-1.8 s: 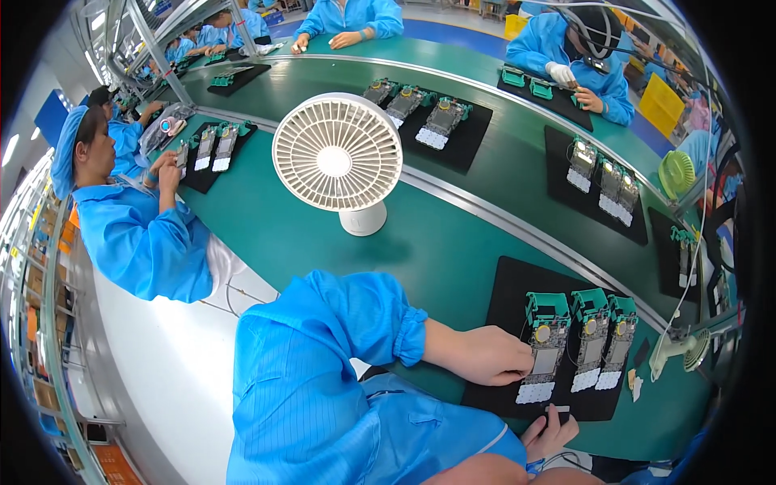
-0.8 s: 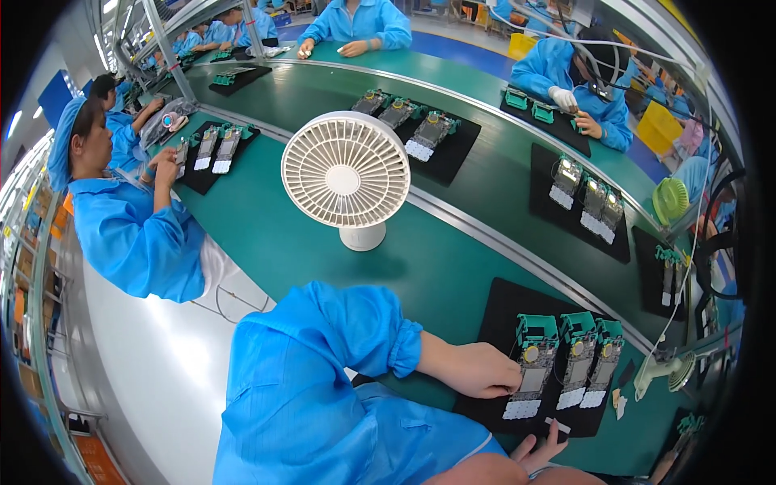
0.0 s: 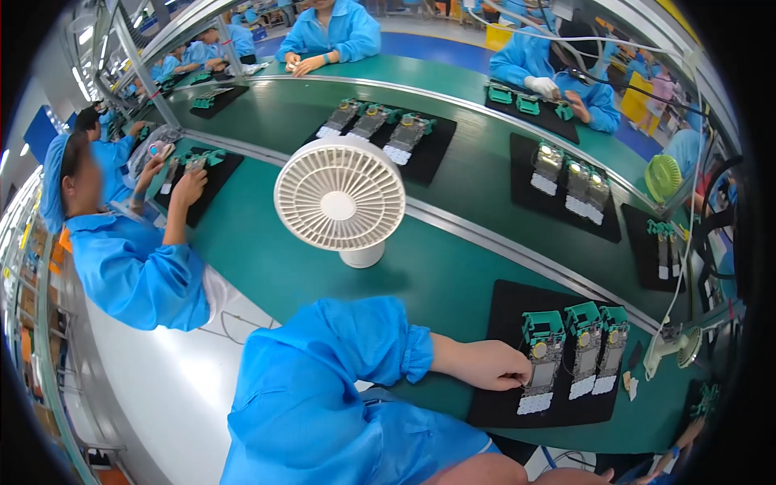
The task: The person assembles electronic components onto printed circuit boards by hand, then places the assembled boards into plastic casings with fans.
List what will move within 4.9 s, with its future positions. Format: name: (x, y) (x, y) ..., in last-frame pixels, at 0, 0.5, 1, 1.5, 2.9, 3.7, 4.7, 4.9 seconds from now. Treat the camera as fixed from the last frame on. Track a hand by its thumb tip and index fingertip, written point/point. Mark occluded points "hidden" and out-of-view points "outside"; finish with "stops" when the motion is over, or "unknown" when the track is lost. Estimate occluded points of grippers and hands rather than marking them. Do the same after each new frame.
small black tool with silver tip: (593, 422) (606, 426) (605, 423) (606, 423) (556, 402) (566, 406) (580, 402) (582, 401)
left hand: (514, 389)/(520, 384) (516, 388)/(521, 384) (516, 389)/(520, 384) (518, 390)/(520, 385) (522, 397)/(522, 393) (527, 398)/(530, 394) (540, 399)/(541, 395) (542, 399)/(542, 395)
right hand: (608, 464)/(648, 476) (570, 427)/(616, 421) (574, 426)/(615, 418) (577, 424)/(616, 417) (540, 416)/(544, 401) (558, 412)/(583, 398) (571, 413)/(572, 406) (571, 413)/(573, 405)

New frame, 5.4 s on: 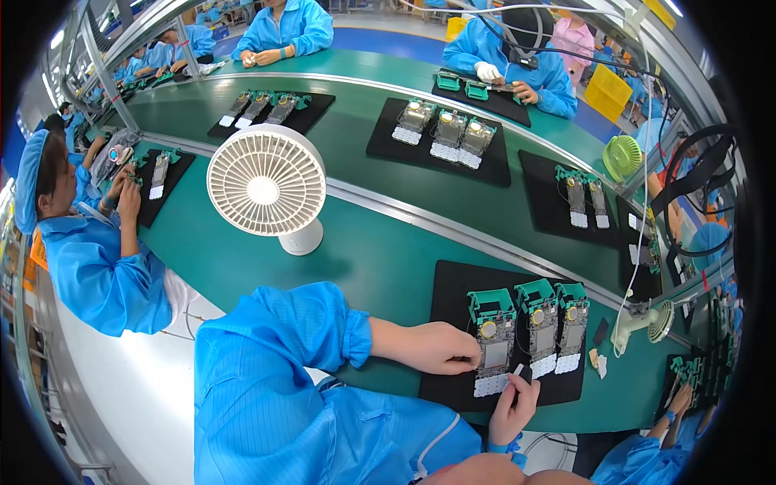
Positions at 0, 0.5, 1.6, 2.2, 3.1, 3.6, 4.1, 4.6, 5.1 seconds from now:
circuit board with green plastic housing: (493, 343) (493, 343) (511, 344) (522, 345) (503, 359) (508, 365) (506, 370) (495, 369) (501, 367)
small black tool with silver tip: (520, 373) (524, 373) (541, 374) (549, 383) (545, 316) (561, 323) (546, 355) (555, 355) (563, 355)
left hand: (467, 371)/(469, 366) (477, 373)/(479, 368) (494, 374)/(496, 369) (514, 383)/(528, 364) (507, 345)/(531, 325) (521, 349)/(537, 334) (524, 349)/(540, 334) (522, 346)/(536, 333) (526, 340)/(551, 323)
right hand: (511, 388)/(512, 378) (516, 388)/(515, 379) (496, 402)/(537, 371) (533, 398)/(543, 382) (523, 347)/(539, 336) (547, 347)/(553, 339) (541, 357)/(545, 342) (541, 348)/(543, 336) (545, 372)/(553, 358)

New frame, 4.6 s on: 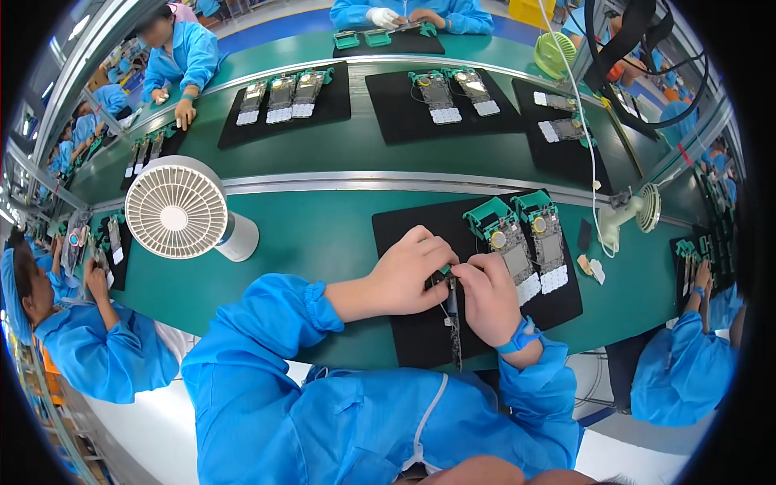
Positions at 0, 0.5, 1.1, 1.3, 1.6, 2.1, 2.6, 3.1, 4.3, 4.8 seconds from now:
white desk fan: (188, 212) (188, 212) (188, 212) (188, 212) (188, 212) (188, 212) (188, 212) (188, 212) (188, 212) (206, 215)
circuit board with green plastic housing: (451, 312) (459, 305) (467, 305) (468, 304) (472, 305) (474, 303) (477, 303) (478, 303) (473, 290) (472, 291)
small black tool with silver tip: (478, 288) (492, 284) (497, 270) (497, 270) (495, 267) (496, 264) (498, 262) (498, 263) (495, 264) (491, 266)
left hand: (441, 285)/(452, 265) (439, 277)/(465, 249) (447, 283)/(472, 257) (448, 282)/(472, 258) (461, 283)/(475, 262) (467, 277)/(478, 259) (467, 278)/(479, 259) (467, 279)/(482, 260) (312, 292)/(313, 285) (237, 264)/(228, 224)
right hand: (465, 281)/(457, 268) (475, 310)/(475, 292) (479, 293)/(487, 285) (483, 278)/(491, 273) (482, 280)/(489, 277) (483, 273)/(492, 272) (483, 275)/(493, 274) (483, 276)/(493, 274) (482, 278)/(490, 277) (480, 279)/(487, 278)

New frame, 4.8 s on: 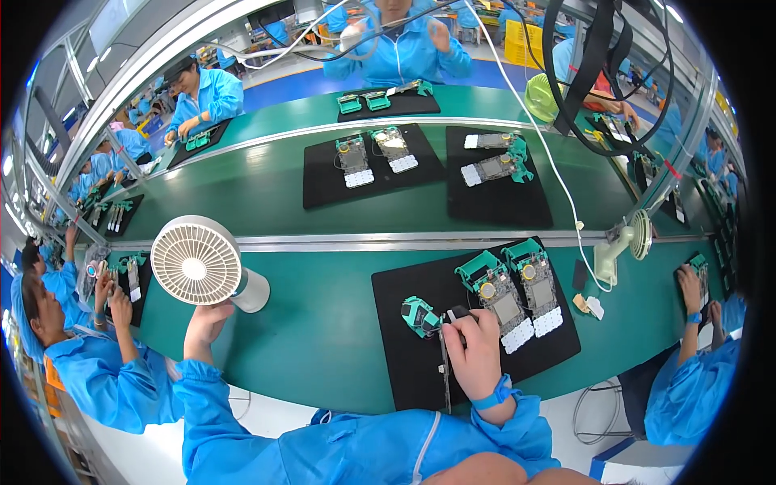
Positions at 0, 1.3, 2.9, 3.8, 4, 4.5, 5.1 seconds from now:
white desk fan: (205, 266) (240, 235) (244, 243) (271, 234) stops
circuit board with green plastic housing: (438, 344) (438, 347) (448, 345) (454, 344) (468, 350) (478, 348) (495, 323)
small black tool with silver tip: (457, 319) (458, 318) (466, 319) (472, 315) (482, 314) (494, 307) (508, 288)
left hand: (227, 311)/(222, 276) (271, 266)/(235, 257) (280, 278)/(247, 254) (397, 359)/(400, 328) (459, 313)/(469, 292) (473, 321)/(474, 309) (490, 316)/(486, 296)
right hand: (445, 332)/(453, 330) (444, 334)/(453, 330) (454, 333)/(462, 331) (460, 331)/(468, 330) (469, 328)/(477, 328) (489, 323)/(491, 322) (504, 300)/(503, 299)

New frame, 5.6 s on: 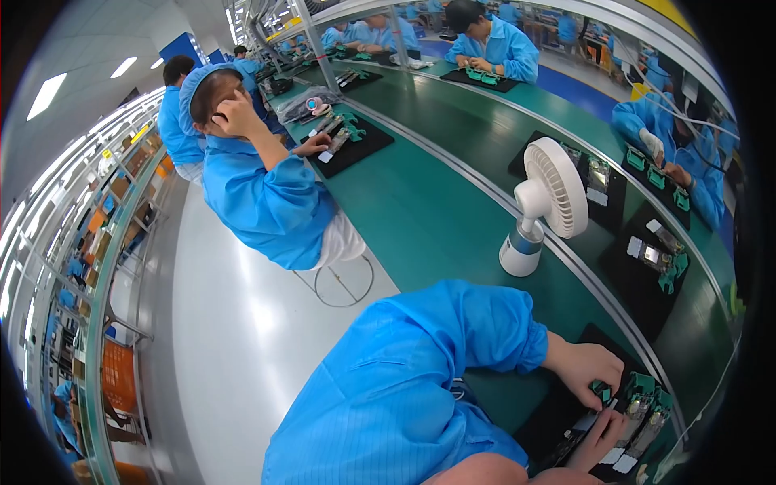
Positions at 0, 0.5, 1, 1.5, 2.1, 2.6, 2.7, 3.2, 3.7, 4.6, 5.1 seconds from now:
circuit board with green plastic housing: (582, 423) (583, 429) (585, 436) (577, 437) (577, 434) (583, 438) (584, 438) (579, 450) (583, 444) (583, 435) (578, 435)
small black tool with silver tip: (615, 406) (617, 413) (618, 422) (611, 423) (609, 420) (614, 423) (615, 425) (609, 433) outside (579, 444) (577, 443)
left hand: (592, 413)/(605, 396) (592, 415)/(605, 401) (594, 424)/(609, 411) (587, 420)/(605, 408) (587, 419)/(605, 406) (593, 426)/(608, 411) (593, 426)/(608, 412) (585, 433)/(599, 414) (560, 433)/(574, 412) (550, 434)/(595, 417) (546, 436)/(589, 423)
right hand: (608, 413)/(604, 418) (609, 418)/(605, 423) (605, 432)/(604, 432) (596, 429)/(599, 430) (596, 428)/(598, 429) (608, 430)/(603, 433) (608, 430)/(604, 434) (600, 443)/(598, 445) outside/(610, 480) (552, 450)/(568, 448) (554, 448)/(563, 449)

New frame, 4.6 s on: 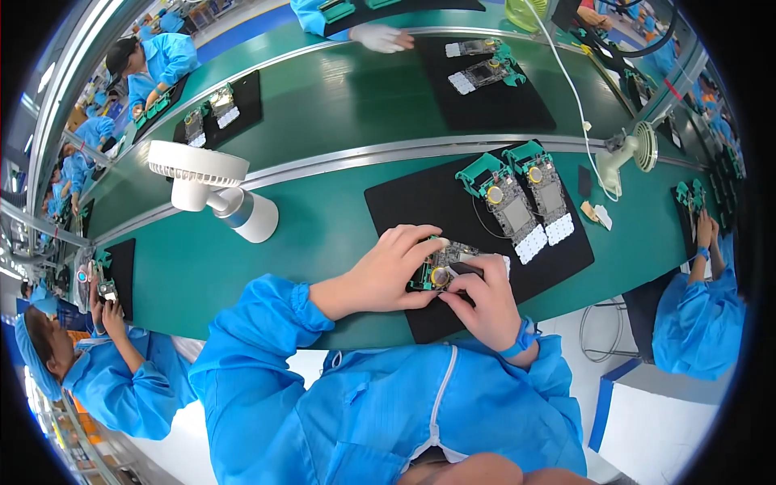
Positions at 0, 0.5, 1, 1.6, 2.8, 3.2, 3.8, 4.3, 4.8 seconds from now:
circuit board with green plastic housing: (455, 262) (453, 266) (455, 263) (453, 262) (455, 262) (458, 259) (460, 257) (474, 257) (470, 257)
small black tool with silver tip: (462, 270) (461, 271) (468, 269) (473, 270) (474, 270) (476, 269) (479, 268) (490, 267) (481, 264)
left hand: (429, 293)/(442, 242) (428, 297)/(445, 251) (433, 295)/(436, 291) (436, 304)/(426, 303) (440, 303)/(431, 300) (444, 301)/(436, 298) (447, 299)/(439, 296) (458, 300)/(453, 296) (446, 293)/(443, 294)
right hand: (447, 299)/(455, 286) (447, 296)/(454, 290) (458, 294)/(464, 288) (462, 298)/(469, 291) (464, 296)/(470, 291) (468, 294)/(473, 288) (470, 292)/(476, 286) (478, 294)/(484, 286) (470, 290)/(475, 282)

